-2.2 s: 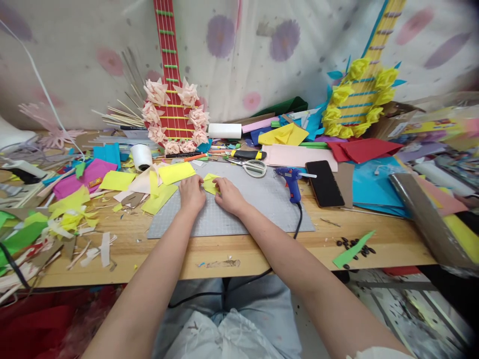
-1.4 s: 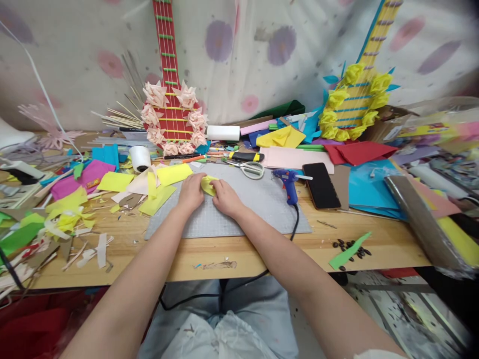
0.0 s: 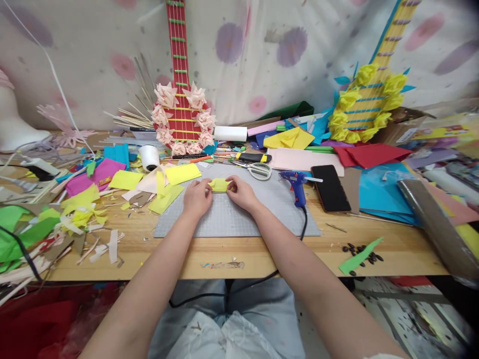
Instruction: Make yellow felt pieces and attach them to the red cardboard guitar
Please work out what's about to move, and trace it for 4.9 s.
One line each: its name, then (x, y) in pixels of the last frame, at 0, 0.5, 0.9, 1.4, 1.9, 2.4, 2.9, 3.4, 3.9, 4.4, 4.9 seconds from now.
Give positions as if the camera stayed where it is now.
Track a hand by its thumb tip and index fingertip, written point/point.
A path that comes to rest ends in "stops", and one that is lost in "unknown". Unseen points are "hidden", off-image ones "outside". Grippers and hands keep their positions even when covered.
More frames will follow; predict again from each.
small folded yellow felt piece: (219, 184) (219, 185) (219, 184) (220, 184) (221, 184) (221, 184) (220, 183) (227, 187) (228, 191) (231, 208) (231, 208)
left hand: (209, 192)/(213, 182) (211, 187)/(210, 181) (212, 188)/(210, 179) (212, 188)/(213, 186) (220, 188)/(215, 188) (209, 189)/(215, 189) (208, 189)/(204, 179) (225, 184)/(222, 172) (225, 187)/(229, 181) (238, 189)/(236, 183) (247, 178)/(243, 176)
right hand: (231, 192)/(225, 182) (228, 189)/(227, 181) (228, 188)/(229, 179) (226, 188)/(226, 186) (225, 189)/(228, 184) (231, 188)/(228, 183) (232, 188)/(232, 185) (245, 178)/(247, 176) (243, 172)/(243, 175) (249, 170)/(247, 175) (253, 169)/(247, 171)

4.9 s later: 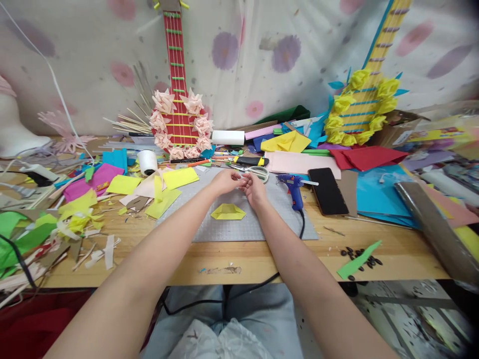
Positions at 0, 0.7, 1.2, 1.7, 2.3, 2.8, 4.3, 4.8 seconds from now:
small folded yellow felt piece: (228, 211) (228, 211) (228, 211) (227, 216) (222, 214) (218, 189) stops
left hand: (244, 182)/(240, 180) (225, 182)/(220, 189) (218, 202)/(220, 195) (217, 216)/(216, 200) (215, 201)/(210, 192) (214, 186)/(211, 183) (210, 192)/(210, 191) (210, 193)/(210, 189)
right hand: (250, 172)/(244, 175) (234, 189)/(236, 184) (234, 210)/(223, 203) (220, 208)/(218, 206) (218, 203)/(216, 199) (228, 185)/(224, 181) (227, 192)/(227, 195) (225, 192)/(227, 195)

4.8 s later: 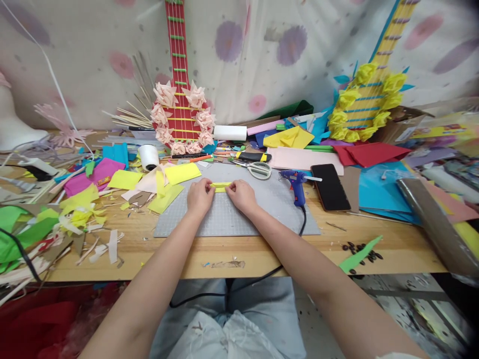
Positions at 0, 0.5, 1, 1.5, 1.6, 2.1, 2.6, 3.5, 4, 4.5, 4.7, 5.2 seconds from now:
small folded yellow felt piece: (220, 186) (220, 187) (222, 187) (223, 187) (223, 185) (222, 187) (223, 187) (223, 189) (220, 190) (222, 189) (220, 189) (211, 182)
left hand: (213, 188)/(213, 185) (213, 188)/(212, 184) (214, 188)/(216, 188) (217, 189)/(216, 189) (218, 189)/(216, 189) (211, 191)/(216, 190) (218, 179)/(216, 178) (216, 189)/(220, 184) (211, 191)/(216, 187) (216, 190)/(216, 190) (218, 191)/(218, 184) (215, 178)/(218, 180)
right hand: (228, 187)/(229, 190) (229, 188)/(230, 190) (229, 188)/(230, 190) (227, 188)/(230, 189) (225, 188)/(230, 189) (232, 188)/(232, 186) (232, 188)/(233, 184) (232, 188)/(228, 186) (232, 189)/(226, 189) (229, 190)/(227, 187) (229, 192)/(224, 185) (215, 188)/(219, 182)

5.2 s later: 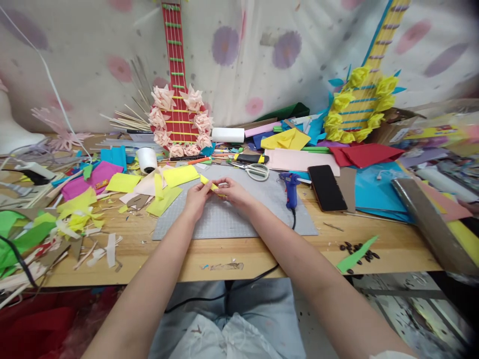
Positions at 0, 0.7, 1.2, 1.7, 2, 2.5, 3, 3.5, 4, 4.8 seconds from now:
left hand: (213, 181)/(216, 182) (203, 180)/(211, 182) (211, 184)/(212, 183) (206, 183)/(208, 181) (208, 183)/(210, 181) (207, 182)/(208, 180) (211, 183)/(209, 182) (198, 177)/(199, 178) stops

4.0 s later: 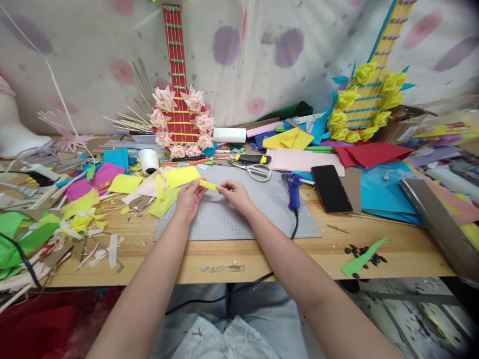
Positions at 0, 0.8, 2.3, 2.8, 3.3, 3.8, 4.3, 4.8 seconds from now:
left hand: (201, 179)/(202, 180) (202, 180)/(202, 180) (207, 184)/(200, 179) (212, 186)/(204, 180) (214, 187)/(204, 181) (206, 183)/(197, 176) (202, 182)/(193, 178) (203, 183)/(190, 179)

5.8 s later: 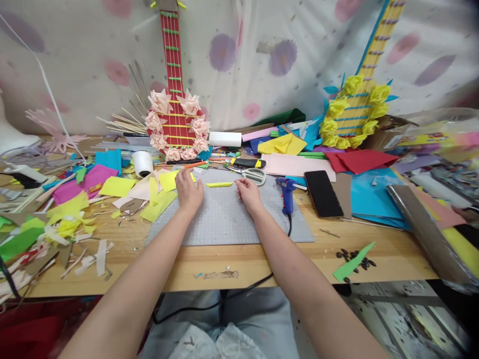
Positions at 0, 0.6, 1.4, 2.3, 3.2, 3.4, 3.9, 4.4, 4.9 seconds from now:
flat pale yellow felt piece: (159, 204) (159, 204) (159, 204) (159, 204) (163, 201) (175, 199) (208, 195) (204, 197) (204, 199)
left hand: (200, 181)/(195, 171) (154, 188)/(160, 184) (160, 196)/(164, 189) (141, 189)/(140, 179) (167, 185)/(170, 181) unknown
right hand: (235, 181)/(236, 183) (233, 185)/(233, 186) (229, 187)/(229, 187) (213, 198)/(211, 195) (213, 197)/(211, 190) (214, 190)/(212, 184) (223, 199)/(216, 181) (220, 199)/(219, 201) (220, 197)/(219, 198)

